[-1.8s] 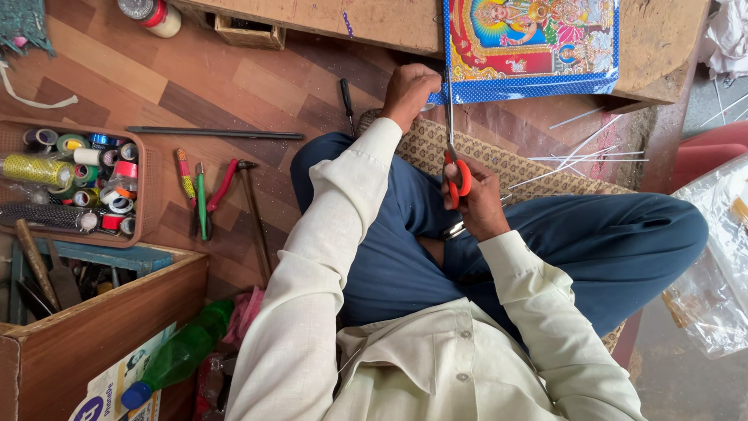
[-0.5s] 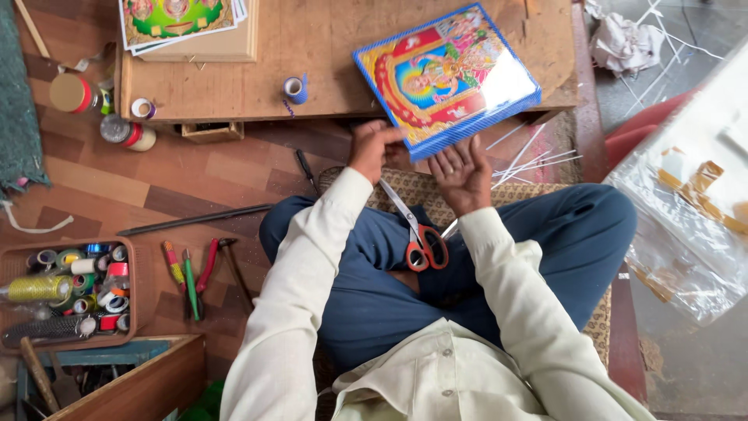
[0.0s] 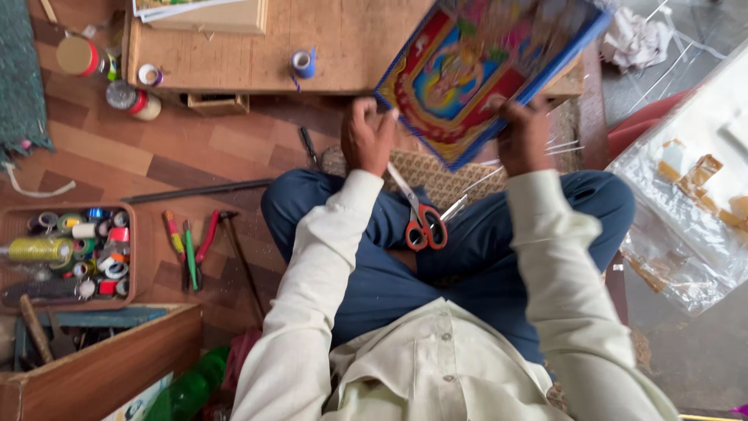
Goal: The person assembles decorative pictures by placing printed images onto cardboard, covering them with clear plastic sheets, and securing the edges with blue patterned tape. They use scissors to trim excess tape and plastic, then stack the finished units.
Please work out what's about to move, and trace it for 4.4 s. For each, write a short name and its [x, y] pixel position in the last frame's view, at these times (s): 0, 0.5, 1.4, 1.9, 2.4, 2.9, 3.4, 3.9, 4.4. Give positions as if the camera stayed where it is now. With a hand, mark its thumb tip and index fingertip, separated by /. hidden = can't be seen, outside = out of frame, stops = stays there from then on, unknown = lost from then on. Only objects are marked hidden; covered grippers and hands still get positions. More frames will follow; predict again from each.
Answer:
blue-bordered deity picture: [491, 70] [441, 119] [440, 125] [446, 129] [445, 130] [447, 128] [456, 127] stops
left hand: [396, 114]/[374, 108] [386, 116]/[361, 94] [375, 101]/[371, 113] [377, 105]/[372, 111] [471, 115]/[451, 112] [470, 106]/[452, 101] [470, 92]/[454, 84] [438, 103]/[421, 90] [398, 87]/[372, 107]
right hand: [503, 108]/[508, 86] [451, 117]/[439, 105] [526, 110]/[522, 117] [528, 109]/[524, 118] [528, 110]/[522, 118] [533, 107]/[528, 114] [467, 140]/[471, 114] [447, 150]/[454, 119] [433, 142]/[434, 114]

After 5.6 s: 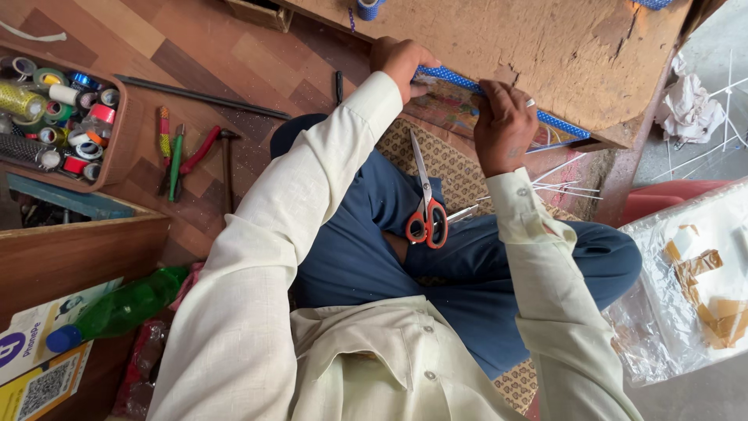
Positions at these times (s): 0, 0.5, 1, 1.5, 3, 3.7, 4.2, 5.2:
blue-bordered deity picture: [491, 115] [490, 115] [490, 111] [524, 100] [540, 72] outside outside outside
left hand: [434, 59]/[430, 57] [463, 91]/[478, 81] [446, 76]/[432, 71] [474, 26]/[471, 14] [495, 60]/[485, 53] [514, 36]/outside unknown
right hand: [480, 95]/[484, 82] [482, 101]/[481, 89] [571, 128]/[578, 123] [622, 118]/[623, 109] [606, 112]/[679, 120] [693, 50]/[678, 47] outside [572, 84]/[591, 66]

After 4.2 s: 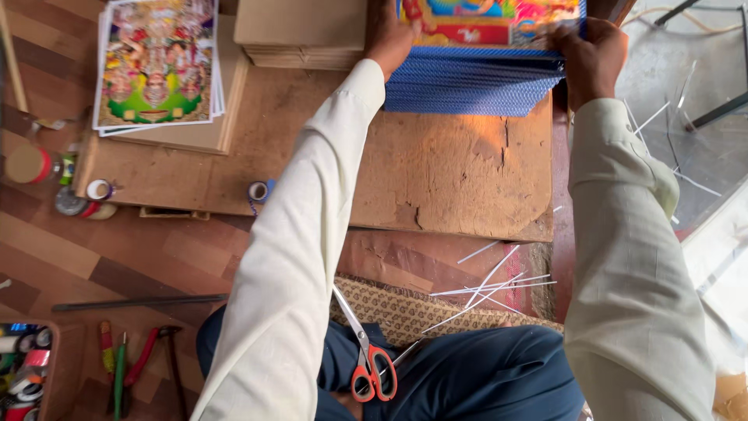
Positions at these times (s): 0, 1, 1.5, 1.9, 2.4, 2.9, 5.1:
blue-bordered deity picture: [491, 14] [492, 38] [492, 38] [492, 38] [492, 38] hidden hidden
brown cardboard sheet: [302, 20] [302, 20] [291, 38] [314, 35] [323, 262] [386, 295] outside
right hand: [555, 18]/[564, 7] [474, 218]/[485, 198] [424, 254]/[431, 238] [425, 248]/[431, 234] [503, 251]/[453, 227] [419, 270]/[407, 257] [393, 285]/[387, 296]

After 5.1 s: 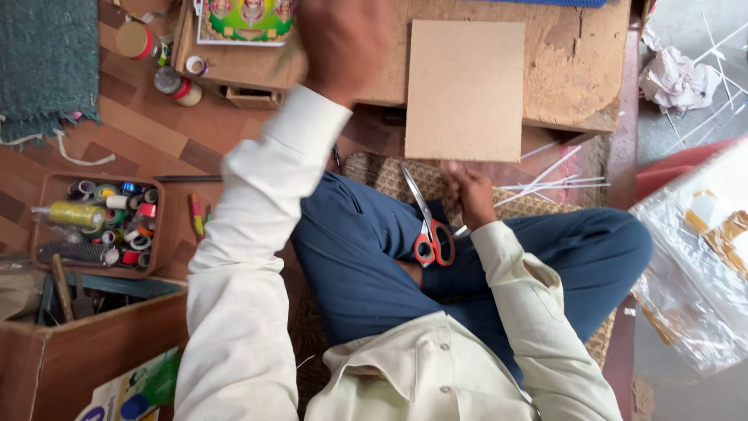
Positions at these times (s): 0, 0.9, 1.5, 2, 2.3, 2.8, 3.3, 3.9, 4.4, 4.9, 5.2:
white-bordered green deity print: hidden [437, 81] [459, 93] [464, 100] [465, 98] [467, 97] [468, 96] [461, 100] [457, 121] [455, 112] [432, 100]
right hand: [458, 155]/[450, 170] [527, 151]/[523, 158] [511, 153]/[531, 144] [485, 170]/[512, 143] [492, 169]/[512, 147] [490, 164]/[514, 142] [491, 162]/[515, 142] [488, 162]/[514, 140] [490, 173]/[514, 151] [481, 170]/[490, 169] [441, 176]/[437, 169]

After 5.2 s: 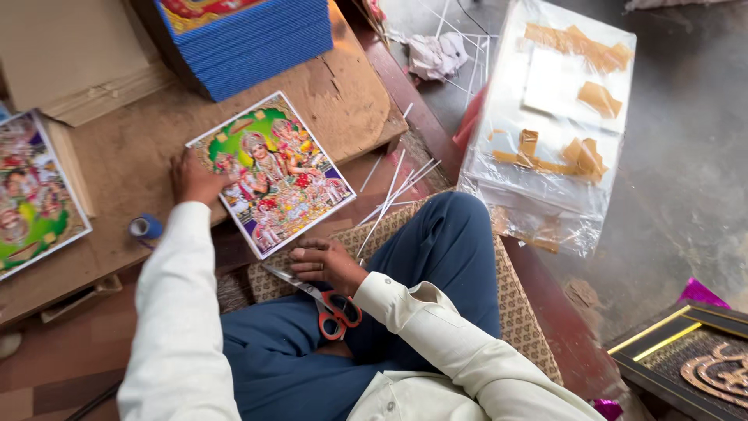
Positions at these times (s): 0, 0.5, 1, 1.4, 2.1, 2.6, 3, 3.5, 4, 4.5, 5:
orange-handled scissors: [318, 295] [318, 295] [318, 295] [318, 295] [318, 295] [318, 295] [318, 295] [321, 303] [383, 299] [361, 275] [360, 270]
white-bordered green deity print: [271, 173] [270, 171] [284, 154] [297, 165] [293, 163] [300, 158] [294, 191] [271, 196] [283, 201] [285, 204] [289, 205]
left hand: [239, 172]/[202, 144] [272, 221]/[242, 210] [305, 218]/[296, 209] [293, 214]/[289, 210] [307, 217]/[295, 210] [293, 206]/[295, 211] [280, 217]/[279, 214] [301, 226]/[303, 226] [341, 228]/[343, 225] [342, 227]/[347, 223] [346, 229]/[350, 224]
right hand: [299, 249]/[296, 242] [310, 228]/[307, 219] [315, 229]/[323, 209] [325, 236]/[325, 208] [351, 156]/[372, 135] [354, 145]/[357, 142] [363, 165]/[369, 156] [328, 319]/[328, 294] [389, 311]/[374, 315] [364, 291]/[355, 292] [357, 289]/[355, 284]

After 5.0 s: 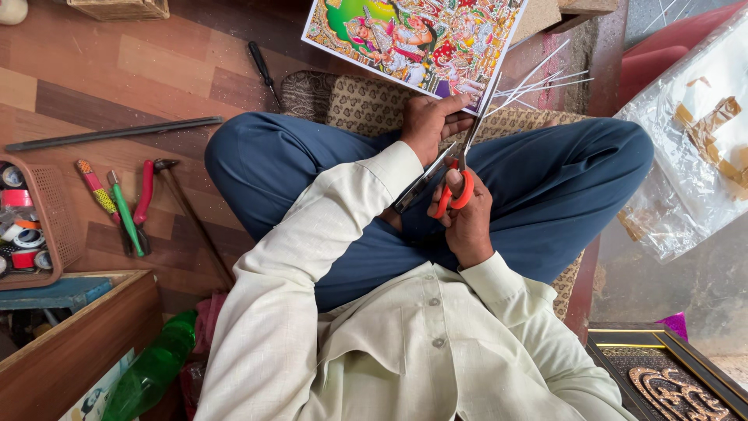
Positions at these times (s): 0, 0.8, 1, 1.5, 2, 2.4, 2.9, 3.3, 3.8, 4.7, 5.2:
orange-handled scissors: [464, 152] [464, 155] [465, 153] [479, 131] [479, 130] [490, 111] [493, 107] [509, 91] [516, 87] [527, 80] [415, 184]
white-bordered green deity print: [416, 29] [419, 27] [420, 27] [422, 24] [425, 24] [429, 18] [430, 19] [438, 15] [443, 17] [444, 18] outside
left hand: [463, 98]/[466, 95] [464, 99]/[468, 98] [464, 99]/[468, 99] [466, 102]/[469, 99] [467, 102]/[471, 102] [469, 104]/[470, 107] [470, 106]/[472, 109] [476, 111]/[479, 106] [476, 111]/[479, 110] [471, 111]/[474, 104] [427, 70]/[425, 71]
right hand: [456, 170]/[443, 163] [448, 171]/[443, 161] [448, 173]/[444, 162] [468, 146]/[454, 152] [464, 148]/[454, 156] [482, 127]/[464, 134] [481, 123]/[468, 140] [501, 105]/[485, 118] [509, 96]/[491, 107] [521, 86]/[504, 106] [409, 220]/[417, 193]

